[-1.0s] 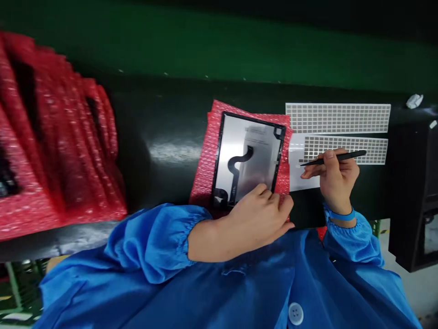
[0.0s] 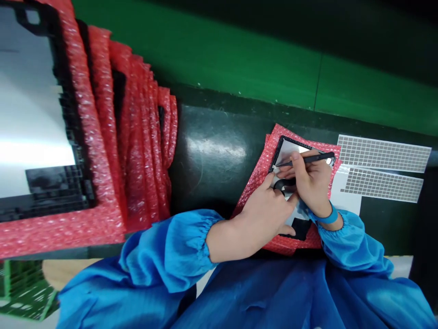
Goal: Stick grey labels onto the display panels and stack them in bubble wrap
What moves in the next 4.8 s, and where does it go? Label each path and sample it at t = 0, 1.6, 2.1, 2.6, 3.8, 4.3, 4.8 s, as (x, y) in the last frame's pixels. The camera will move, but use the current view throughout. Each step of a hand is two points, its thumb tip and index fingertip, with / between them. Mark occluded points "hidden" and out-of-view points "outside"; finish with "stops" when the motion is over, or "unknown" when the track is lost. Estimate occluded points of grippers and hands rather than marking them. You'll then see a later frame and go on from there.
black tweezers: (305, 160) (357, 173) (363, 178) outside outside (362, 253) (418, 215)
display panel with flex cable: (298, 187) outside (41, 101) stops
red bubble wrap sleeve: (294, 188) (23, 85) (60, 131) stops
display panel with flex cable: outside outside outside outside outside (347, 196) (314, 190)
right hand: (292, 152)/(291, 161) (370, 166)/(345, 164) (384, 176)/(347, 171) outside/(412, 241) outside (360, 251)/(345, 239) (420, 211)/(378, 207)

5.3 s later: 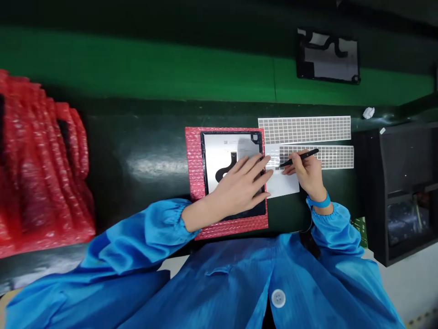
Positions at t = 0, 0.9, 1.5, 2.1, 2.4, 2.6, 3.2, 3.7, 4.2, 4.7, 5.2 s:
black tweezers: (299, 158) (295, 149) (282, 149) (281, 150) (289, 147) (296, 147) (308, 149) (334, 156) outside outside (286, 189)
display panel with flex cable: (233, 174) (233, 174) (233, 174) (233, 174) (233, 174) (233, 174) (233, 174) (233, 174) (233, 174) (227, 175) (220, 173)
red bubble wrap sleeve: (227, 183) (227, 183) (227, 183) (227, 183) (227, 183) (227, 183) (227, 183) (227, 183) (227, 183) (223, 190) (215, 187)
display panel with flex cable: (328, 57) (328, 57) (328, 57) (328, 57) (328, 57) (328, 57) (261, 54) (313, 56) (426, 189) (403, 166) (418, 177)
blank white backing sheet: (282, 181) (282, 181) (282, 181) (282, 181) (282, 181) (282, 181) (282, 181) (282, 181) (282, 181) (282, 181) (269, 189)
left hand: (267, 191)/(271, 172) (266, 197)/(266, 183) (260, 193)/(261, 174) (260, 192)/(262, 171) (261, 192)/(261, 168) (260, 192)/(258, 167) (241, 71)/(218, 64) (289, 92)/(287, 85) (317, 165)/(303, 156) (235, 131)/(223, 133) (204, 109)/(201, 131)
right hand: (291, 153)/(289, 159) (292, 139)/(286, 152) (275, 141)/(273, 154) (273, 143)/(271, 155) (284, 139)/(278, 151) (294, 136)/(285, 148) (310, 137)/(295, 151) (332, 150)/(314, 153) outside/(427, 207) (420, 182)/(420, 188) (278, 189)/(285, 178)

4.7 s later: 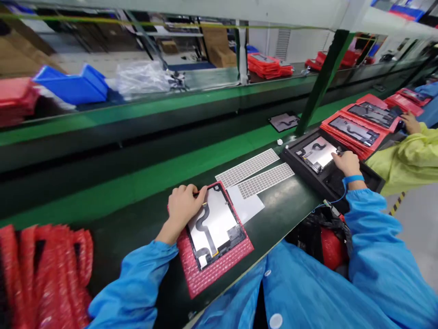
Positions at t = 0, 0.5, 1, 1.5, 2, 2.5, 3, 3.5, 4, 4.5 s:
black tweezers: (339, 153) (261, 210) (344, 224) (211, 222) (154, 297) (175, 291) (193, 286) (212, 274) (245, 102) hidden
display panel with flex cable: (212, 225) (204, 226) (194, 238) (192, 226) stops
red bubble wrap sleeve: (211, 236) (205, 237) (190, 249) (187, 233) stops
blank white backing sheet: (246, 205) (244, 214) (297, 215) (165, 279) outside hidden hidden (117, 269) (123, 241) (123, 241)
left hand: (205, 190)/(198, 197) (180, 187)/(182, 202) (185, 192)/(180, 200) (150, 305)/(137, 260) unknown
right hand: (331, 156)/(333, 159) (254, 212)/(257, 203) (325, 217)/(324, 220) (185, 249)/(201, 227) outside/(159, 298) unknown

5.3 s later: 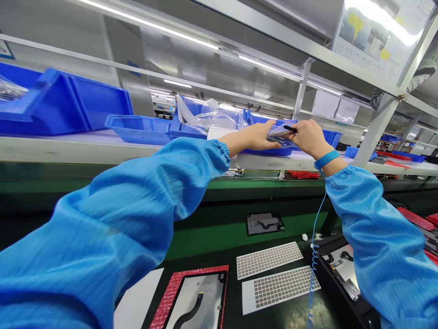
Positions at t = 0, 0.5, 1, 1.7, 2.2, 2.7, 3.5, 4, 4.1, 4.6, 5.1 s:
black tweezers: (291, 129) (347, 114) (370, 299) (338, 304) (346, 324) outside (333, 312) (270, 293) (264, 298) (263, 301) (263, 295)
display panel with flex cable: (264, 223) (264, 223) (264, 223) (264, 223) (240, 229) (252, 222) (325, 252) (316, 251) stops
sheet of pale grey labels: (281, 133) (308, 122) (283, 318) (291, 319) (282, 316) stops
left hand: (281, 148)/(277, 123) (282, 139)/(280, 124) (243, 236)/(263, 243) outside/(269, 328) (231, 230)/(223, 238) (240, 230)/(243, 227) (306, 262)/(304, 264) outside outside outside outside
right hand: (284, 134)/(289, 138) (323, 113)/(328, 121) (330, 294)/(336, 307) (337, 306)/(321, 291) (329, 312)/(315, 302) (350, 326)/outside (320, 297)/(320, 323) (257, 298)/(257, 297) (254, 304)/(253, 304) (252, 307)/(253, 311) (253, 300)/(256, 306)

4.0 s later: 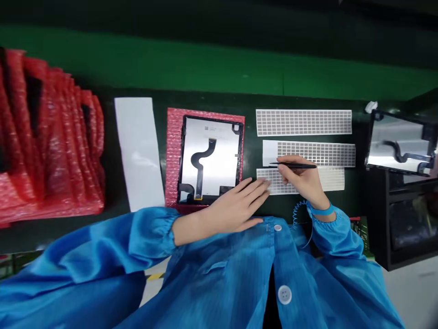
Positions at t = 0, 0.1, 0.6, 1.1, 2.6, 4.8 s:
black tweezers: (294, 164) (286, 166) (283, 166) (285, 163) (204, 138) (273, 136)
display panel with flex cable: (211, 161) (211, 161) (211, 161) (211, 161) (193, 152) hidden
red bubble wrap sleeve: (205, 162) (205, 162) (205, 162) (205, 162) (192, 154) hidden
left hand: (263, 218)/(267, 193) (263, 220)/(268, 193) (266, 217)/(271, 192) (269, 223)/(272, 191) (187, 166)/(180, 150) unknown
right hand: (277, 165)/(277, 161) (272, 168)/(270, 164) (269, 167)/(270, 168) (271, 163)/(273, 166) (185, 136)/(195, 139) (259, 128)/(257, 133)

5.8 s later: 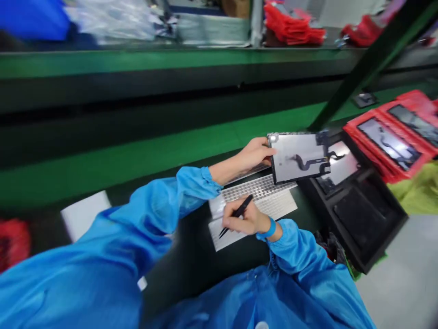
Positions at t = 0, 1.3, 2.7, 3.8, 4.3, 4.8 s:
display panel with flex cable: (300, 155) (301, 157) (308, 166) stops
bunch of red bubble wrap sleeves: hidden (319, 282) (321, 276) hidden hidden (163, 233)
left hand: (279, 153)/(274, 149) (289, 160)/(283, 161) (261, 261)/(254, 253) (226, 269)/(244, 232) unknown
right hand: (215, 230)/(227, 228) (326, 280)/(325, 280) (321, 286)/(324, 276) unknown

